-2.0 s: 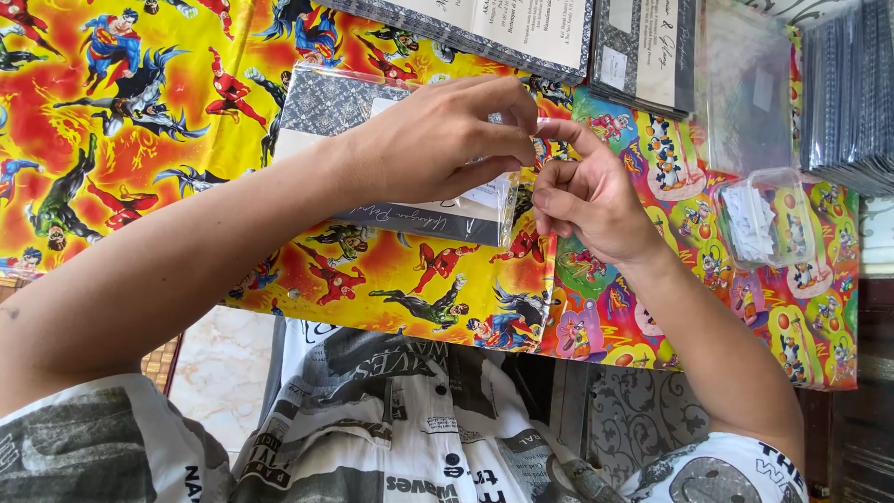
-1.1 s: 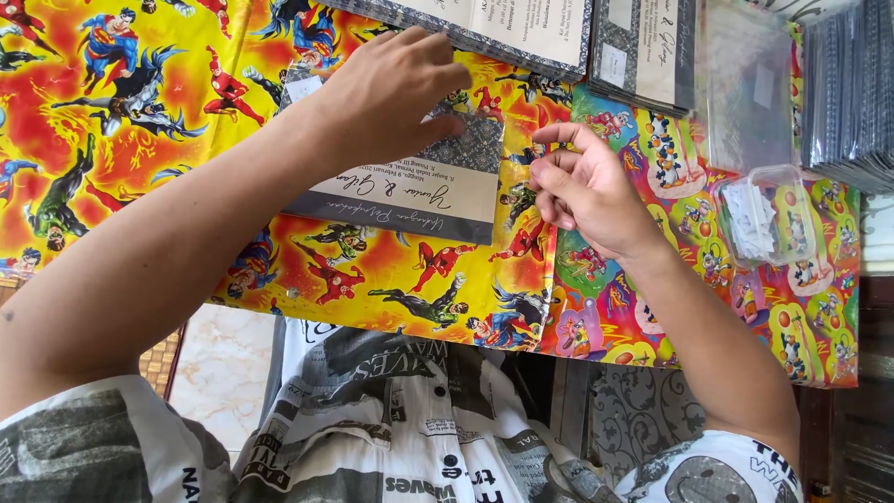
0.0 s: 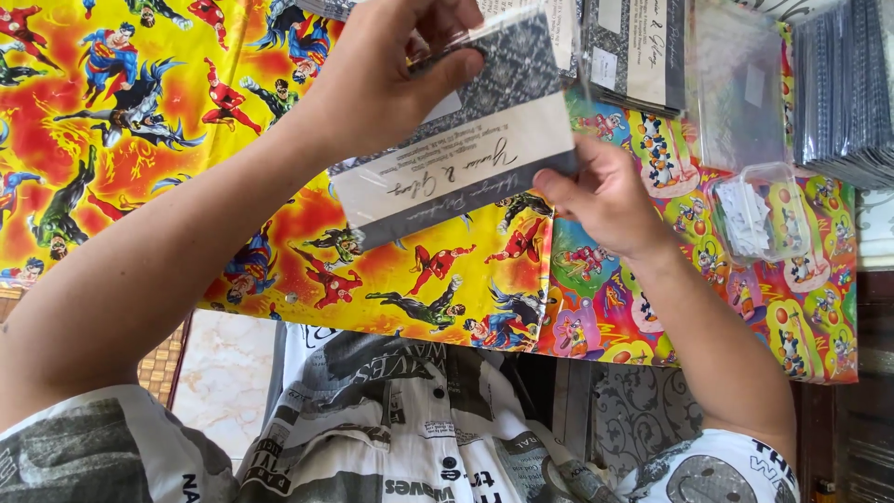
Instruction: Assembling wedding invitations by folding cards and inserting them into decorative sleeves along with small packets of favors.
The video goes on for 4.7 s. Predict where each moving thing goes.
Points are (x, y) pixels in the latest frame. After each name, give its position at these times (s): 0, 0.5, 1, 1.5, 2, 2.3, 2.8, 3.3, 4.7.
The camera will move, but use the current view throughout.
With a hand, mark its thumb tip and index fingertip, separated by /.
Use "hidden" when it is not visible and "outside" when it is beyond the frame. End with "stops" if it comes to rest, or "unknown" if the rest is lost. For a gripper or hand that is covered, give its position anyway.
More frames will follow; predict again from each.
invitation card in clear plastic sleeve: (450, 133) hidden (561, 161) (555, 178) (525, 186) (521, 184) (520, 186) (523, 188) (667, 62)
left hand: (475, 53)/(467, 30) (522, 119)/(514, 133) (504, 154)/(500, 148) (499, 143)/(475, 147) (469, 165)/(477, 146) (468, 152)/(483, 141) (464, 148)/(483, 123) (461, 130)/(480, 122) (482, 117)/(476, 117)
right hand: (539, 179)/(527, 148) (644, 261)/(721, 245) (581, 225)/(591, 210) (505, 269)/(540, 240) (472, 292)/(455, 231) (469, 257)/(459, 194) (476, 257)/(448, 232) (478, 294)/(467, 269) (696, 63)/(745, 36)

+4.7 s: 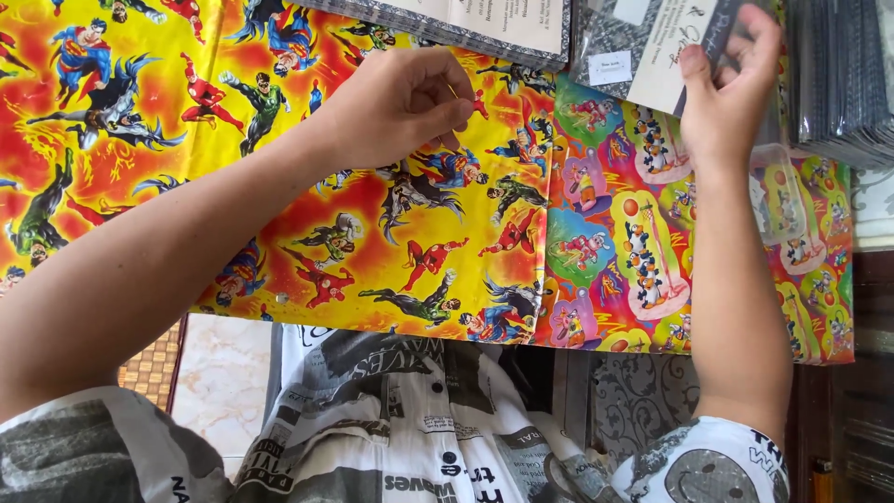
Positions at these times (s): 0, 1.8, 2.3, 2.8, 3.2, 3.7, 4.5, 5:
invitation card in clear plastic sleeve: (659, 45) (629, 29) (631, 16) stops
cream and grey foldable invitation card: (458, 8) hidden (607, 8) (547, 77) (502, 100) (508, 105) (577, 34) (579, 27)
right hand: (689, 46)/(739, 16) (624, 78)/(644, 32) (615, 84)/(663, 47) (589, 142)/(580, 125) (560, 132)/(560, 107) (577, 121)/(575, 99) (628, 99)/(679, 53) (664, 69)/(741, 29)

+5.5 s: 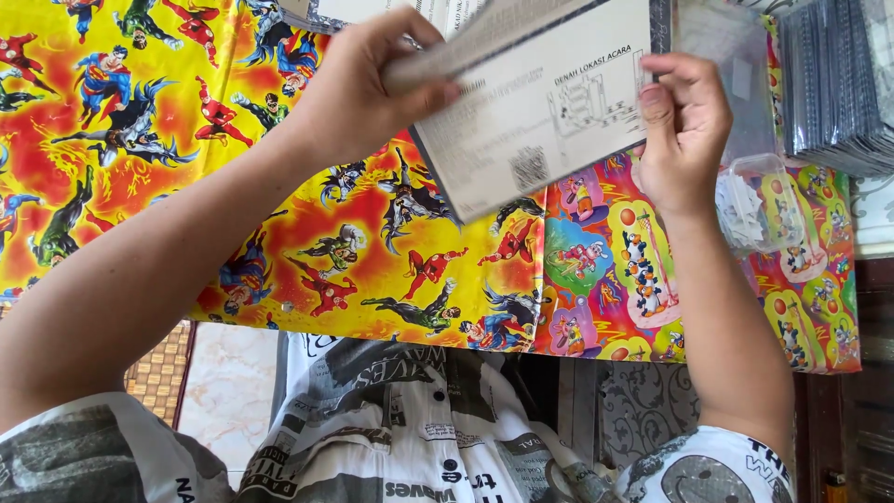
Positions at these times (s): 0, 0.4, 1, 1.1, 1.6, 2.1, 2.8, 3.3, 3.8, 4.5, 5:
cream and grey foldable invitation card: (538, 91) (546, 94) (562, 75) (564, 71) (540, 85) (522, 86) (503, 118) (523, 72) (497, 79) (523, 129) (500, 98)
left hand: (456, 93)/(436, 67) (466, 115)/(453, 83) (491, 180)/(488, 57) (481, 209)/(536, 131) (520, 231)/(513, 214) (518, 218)/(493, 222) (511, 200)/(505, 197) (453, 84)/(447, 91) outside/(344, 9) (474, 164)/(474, 137) (474, 148)/(472, 137)
right hand: (647, 83)/(646, 68) (610, 111)/(649, 50) (538, 166)/(539, 191) (542, 159)/(542, 187) (528, 179)/(536, 212) (622, 95)/(631, 107) (515, 183)/(522, 177) (652, 71)/(664, 76) (626, 157)/(572, 140) (619, 133)/(630, 56) (579, 134)/(629, 76)

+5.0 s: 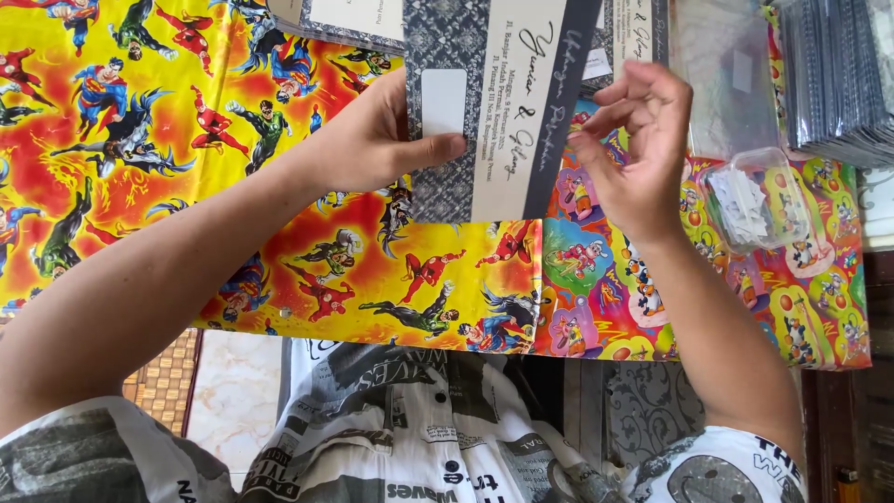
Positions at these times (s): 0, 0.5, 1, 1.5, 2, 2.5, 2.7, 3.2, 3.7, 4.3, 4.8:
cream and grey foldable invitation card: (492, 98) (518, 152) (513, 245) (496, 193) (499, 157) (510, 172) (512, 157) (489, 208) (515, 173) (537, 234) (509, 189)
left hand: (467, 148)/(465, 137) (459, 115)/(467, 115) (481, 187)/(476, 187) (456, 126)/(444, 131) (451, 88)/(419, 98) (473, 104)/(446, 115) (457, 84)/(430, 100) (457, 144)/(449, 148) (438, 111)/(429, 117) (481, 165)/(475, 172) (436, 117)/(427, 131)
right hand: (574, 131)/(623, 72) (594, 131)/(582, 116) (509, 179)/(509, 182) (559, 134)/(569, 143) (595, 101)/(604, 109) (564, 113)/(577, 115) (608, 95)/(618, 105) (565, 115)/(571, 128) (609, 86)/(617, 101) (519, 165)/(525, 171) (584, 129)/(589, 135)

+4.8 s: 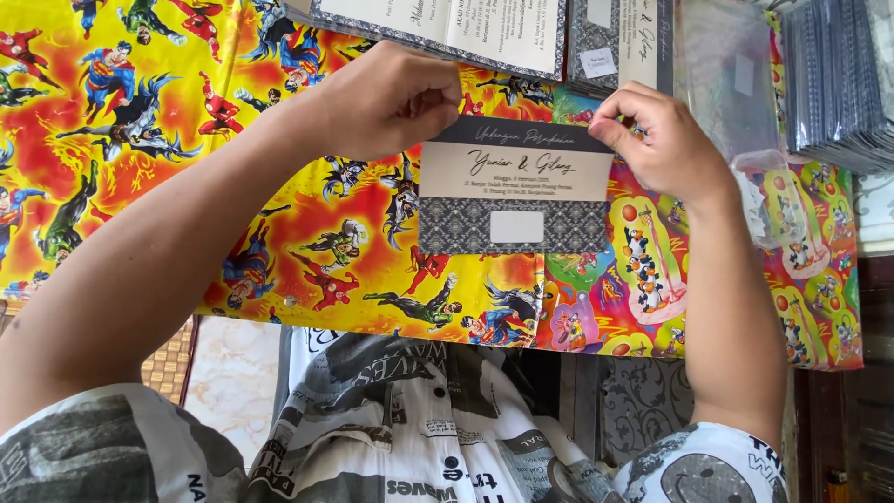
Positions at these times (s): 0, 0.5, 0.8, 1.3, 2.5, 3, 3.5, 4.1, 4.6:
cream and grey foldable invitation card: (515, 184) (523, 248) (514, 219) (487, 220) (509, 226) (475, 180) (509, 207) (497, 178) (499, 182)
left hand: (447, 110)/(437, 124) (475, 162)/(466, 169) (465, 139)/(448, 148) (451, 151)/(439, 160) (485, 154)/(470, 154) (452, 99)/(436, 102) (487, 132)/(475, 132) (468, 112)/(463, 111) (471, 111)/(468, 112)
right hand: (591, 128)/(595, 134) (511, 172)/(517, 173) (541, 159)/(549, 168) (544, 155)/(553, 161) (519, 167)/(525, 160) (577, 134)/(580, 141) (537, 149)/(541, 143) (581, 122)/(582, 131) (577, 126)/(578, 136)

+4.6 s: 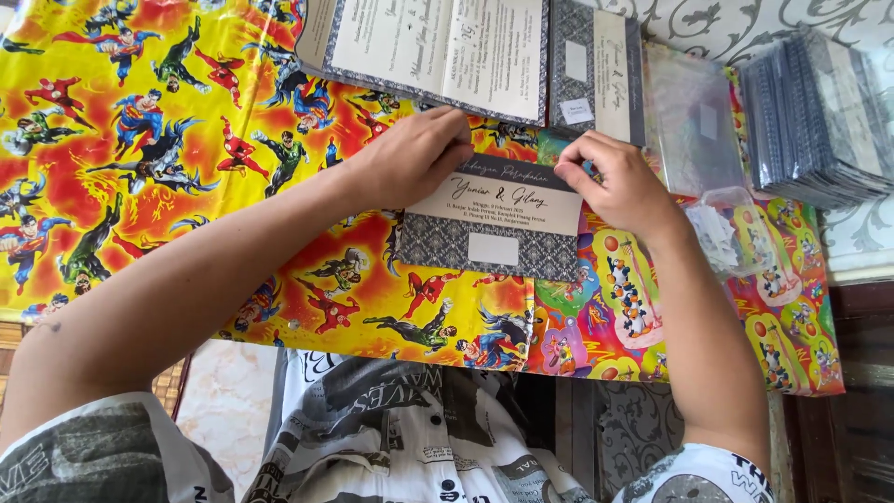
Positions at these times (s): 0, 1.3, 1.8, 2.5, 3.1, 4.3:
cream and grey foldable invitation card: (492, 212) (507, 240) (490, 213) (482, 207) (488, 218) (450, 180)
left hand: (466, 150)/(463, 150) (484, 172)/(475, 173) (468, 148)/(461, 154) (454, 138)/(449, 143) (463, 153)/(458, 154) (421, 110)/(409, 109)
right hand: (562, 163)/(563, 172) (526, 178)/(529, 185) (563, 164)/(562, 175) (570, 164)/(573, 176) (560, 169)/(563, 178) (576, 161)/(578, 164)

